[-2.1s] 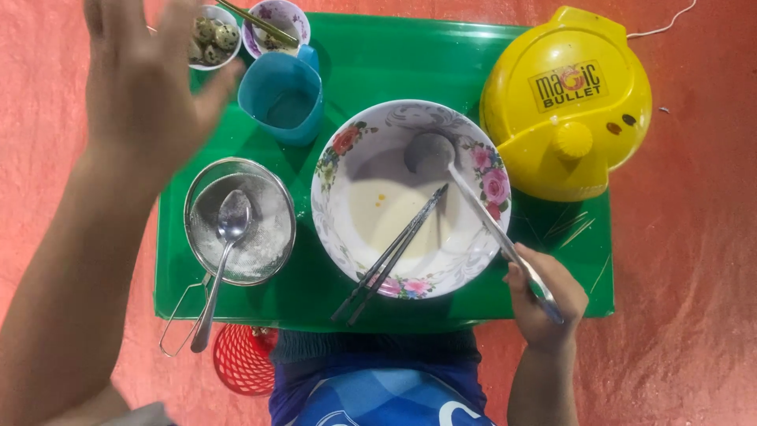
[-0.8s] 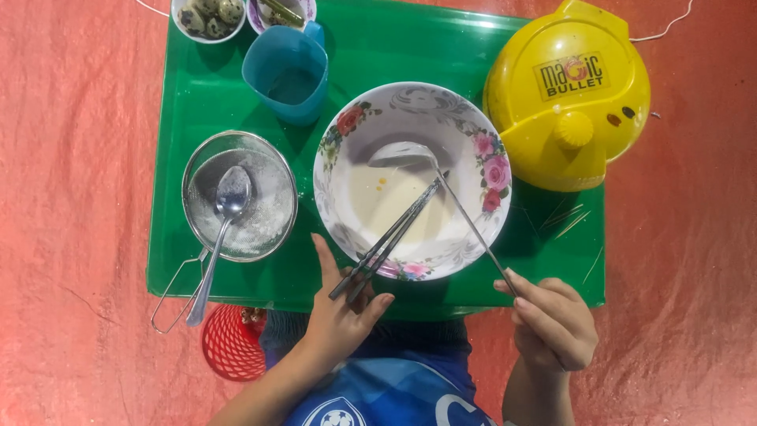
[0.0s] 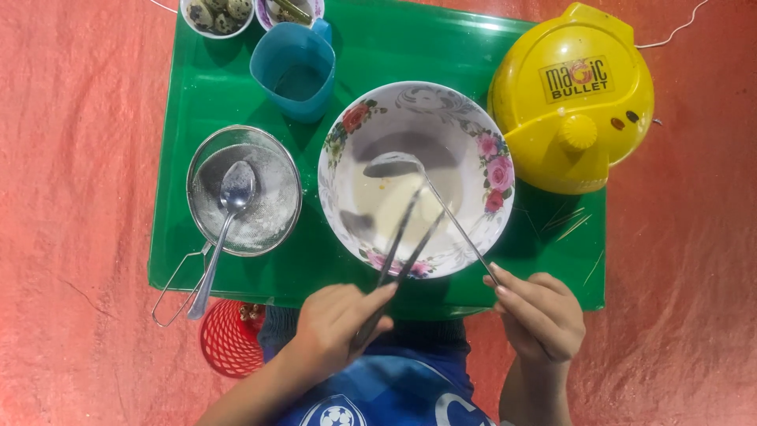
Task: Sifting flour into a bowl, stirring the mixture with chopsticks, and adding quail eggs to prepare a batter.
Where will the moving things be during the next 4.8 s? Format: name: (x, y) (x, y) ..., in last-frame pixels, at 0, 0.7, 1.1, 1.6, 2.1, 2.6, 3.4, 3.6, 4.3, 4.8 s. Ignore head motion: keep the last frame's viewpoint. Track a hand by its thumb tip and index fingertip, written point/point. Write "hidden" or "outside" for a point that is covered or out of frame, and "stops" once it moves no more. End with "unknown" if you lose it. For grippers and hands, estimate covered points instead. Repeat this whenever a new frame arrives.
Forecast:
metal ladle: (446, 209) (493, 198) (475, 201) (440, 215) (474, 222) (488, 225) (492, 237) (462, 199) (503, 238) (456, 227)
pair of dark chopsticks: (396, 263) (319, 268) (325, 255) (344, 275) (372, 281) (341, 269) (340, 274) (359, 271) (341, 279) (383, 292)
left hand: (391, 318)/(391, 287) (311, 284)/(308, 256) (323, 273)/(320, 245) (342, 290)/(341, 255) (374, 301)/(379, 267) (347, 290)/(353, 259) (332, 294)/(345, 267) (345, 288)/(359, 264) (331, 298)/(347, 270) (374, 319)/(389, 292)
right hand: (497, 301)/(497, 292) (545, 245)/(535, 236) (539, 249)/(523, 243) (499, 261)/(488, 243) (537, 247)/(523, 237) (554, 248)/(536, 236) (572, 247)/(550, 238) (518, 250)/(505, 236) (579, 252)/(557, 239) (519, 266)/(503, 248)

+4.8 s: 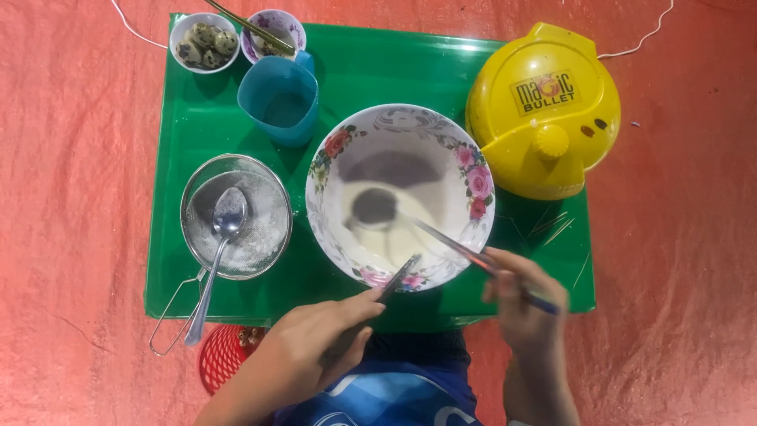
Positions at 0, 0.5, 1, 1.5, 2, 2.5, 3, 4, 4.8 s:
metal ladle: (442, 239) (480, 241) (464, 194) (459, 195) (457, 201) (463, 247) (456, 251) (469, 246) (448, 215)
pair of dark chopsticks: (373, 305) (330, 282) (358, 296) (326, 276) (343, 289) (359, 306) (357, 305) (363, 302) (363, 302)
left hand: (367, 333)/(380, 306) (332, 308)/(340, 278) (353, 320)/(363, 294) (325, 300)/(334, 273) (336, 317)/(349, 287) (346, 338)/(364, 308) (346, 338)/(364, 306) (354, 335)/(369, 307) (356, 335)/(364, 316)
right hand: (505, 272)/(489, 256) (545, 278)/(536, 256) (512, 269)/(501, 256) (506, 291)/(498, 275) (490, 255)/(482, 239) (542, 244)/(520, 248) (521, 268)/(502, 264) (535, 262)/(516, 263) (455, 294)/(459, 273)

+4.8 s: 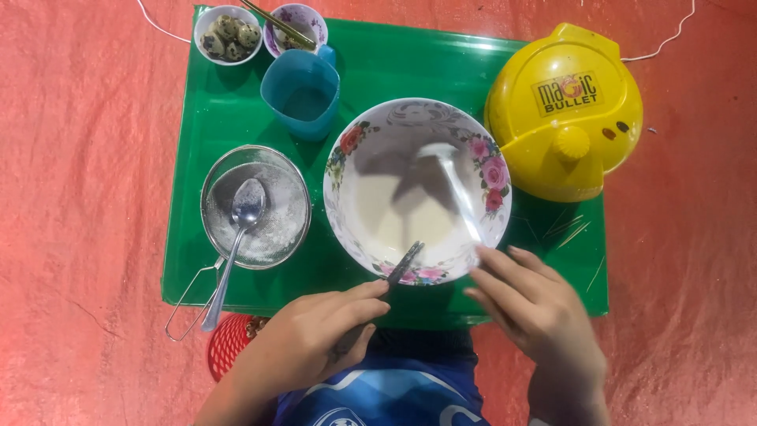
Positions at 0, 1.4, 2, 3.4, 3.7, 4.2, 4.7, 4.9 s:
metal ladle: (466, 213) (505, 215) (489, 219) (453, 243) (454, 208) (444, 237) (469, 236) (483, 206)
pair of dark chopsticks: (378, 296) (342, 249) (367, 263) (376, 293) (357, 268) (380, 291) (374, 279) (369, 277)
left hand: (371, 329)/(380, 310) (334, 279)/(339, 250) (355, 292)/(364, 266) (359, 315)/(372, 298) (349, 300)/(358, 276) (371, 324)/(381, 298) (366, 314)/(375, 289) (358, 310)/(369, 285)
right hand: (470, 292)/(475, 271) (593, 420)/(580, 356) (545, 332)/(531, 294) (530, 269)/(504, 271) (507, 258)/(491, 251) (517, 261)/(498, 257) (539, 254)/(517, 251) (531, 251)/(519, 241)

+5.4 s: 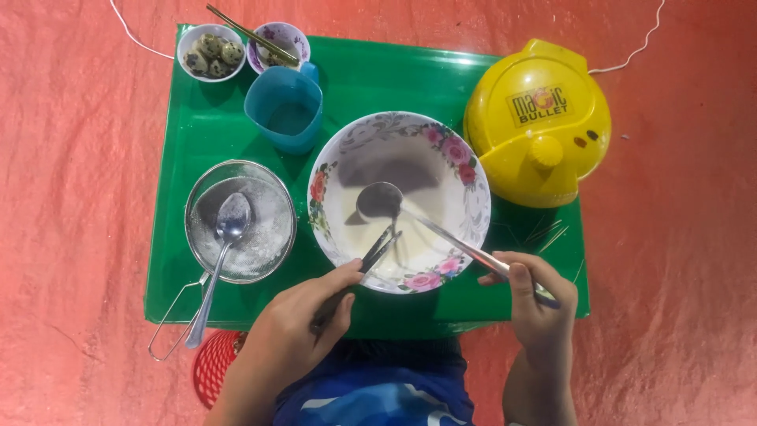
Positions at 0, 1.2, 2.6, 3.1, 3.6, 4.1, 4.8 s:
metal ladle: (447, 238) (470, 236) (479, 221) (463, 212) (445, 211) (463, 218) (461, 230)
pair of dark chopsticks: (356, 275) (345, 280) (345, 273) (362, 275) (387, 285) (393, 281) (450, 269)
left hand: (351, 303)/(359, 276) (335, 308)/(347, 283) (327, 309)/(341, 281) (345, 315)/(356, 286) (374, 320)/(383, 296) (385, 331)/(395, 307) (443, 339)/(495, 300)
right hand: (516, 262)/(496, 257) (534, 260)/(513, 260) (546, 251)/(526, 248) (519, 249)/(502, 251) (498, 254)/(486, 248) (524, 259)/(509, 251) (512, 306)/(541, 235)

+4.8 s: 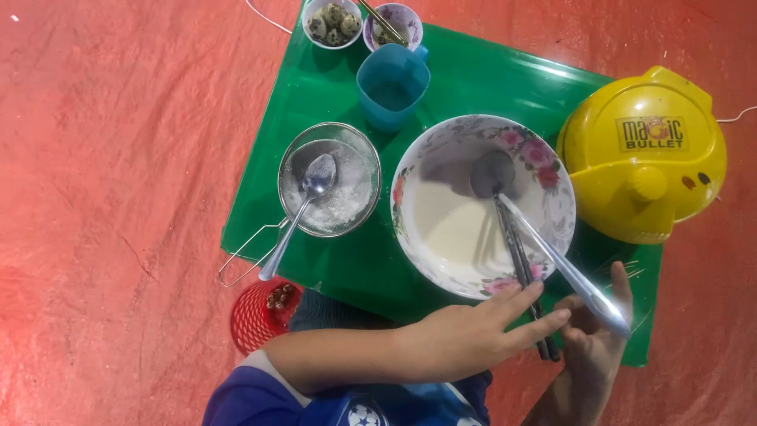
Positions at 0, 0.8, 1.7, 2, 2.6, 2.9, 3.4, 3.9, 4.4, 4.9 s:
pair of dark chopsticks: (523, 273) (498, 272) stops
metal mesh sieve: (329, 180) (329, 180) (371, 175) (478, 211) (470, 207) (472, 209) (476, 212) (474, 216) (472, 214) (459, 202)
metal spoon: (297, 217) (297, 217) (303, 218) (440, 244) (480, 237) (522, 207) (374, 178) (378, 160) (470, 169) (524, 258)
left hand: (491, 341)/(562, 316) (274, 286)/(231, 230) (285, 266)/(281, 244) (386, 275)/(379, 233) (389, 272)/(381, 237) (391, 277)/(386, 243) (397, 280)/(390, 247) (398, 280)/(389, 245) (394, 280)/(385, 243) (385, 272)/(373, 238)
right hand: (570, 329)/(617, 267) (603, 329)/(589, 342) (724, 367)/(680, 349) (483, 341)/(490, 304) (481, 271)/(465, 257) (532, 236)/(511, 215) (362, 184)/(356, 174) (387, 144)/(375, 152) (527, 149)/(493, 157) (564, 278)/(543, 262)

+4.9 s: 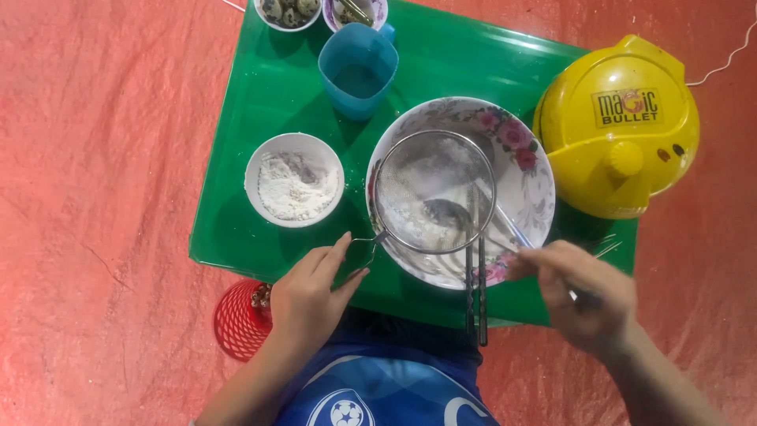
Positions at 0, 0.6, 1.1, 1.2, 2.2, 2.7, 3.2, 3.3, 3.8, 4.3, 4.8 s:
metal mesh sieve: (434, 192) (434, 181) (437, 181) (437, 178) (439, 176) (439, 174) (442, 175) (446, 174) (445, 172) (448, 172) (444, 153)
metal spoon: (503, 246) (488, 253) (486, 257) (495, 255) (516, 223) (521, 227) (542, 225) (515, 246) (517, 244) (525, 249) (511, 230)
left hand: (363, 269)/(348, 235) (357, 257)/(345, 229) (355, 256)/(347, 228) (356, 252)/(347, 227) (357, 252)/(349, 225) (358, 253)/(349, 224) (364, 252)/(353, 224) (364, 252)/(354, 224) (363, 252)/(353, 222) (365, 252)/(356, 223) (361, 236)/(350, 211)
right hand: (543, 266)/(521, 251) (525, 291)/(506, 271) (518, 298)/(503, 277) (520, 297)/(505, 276) (551, 290)/(535, 270) (564, 294)/(551, 275) (565, 290)/(557, 279) (548, 287)/(534, 272) (548, 287)/(534, 275) (558, 298)/(545, 285) (541, 276)/(530, 259)

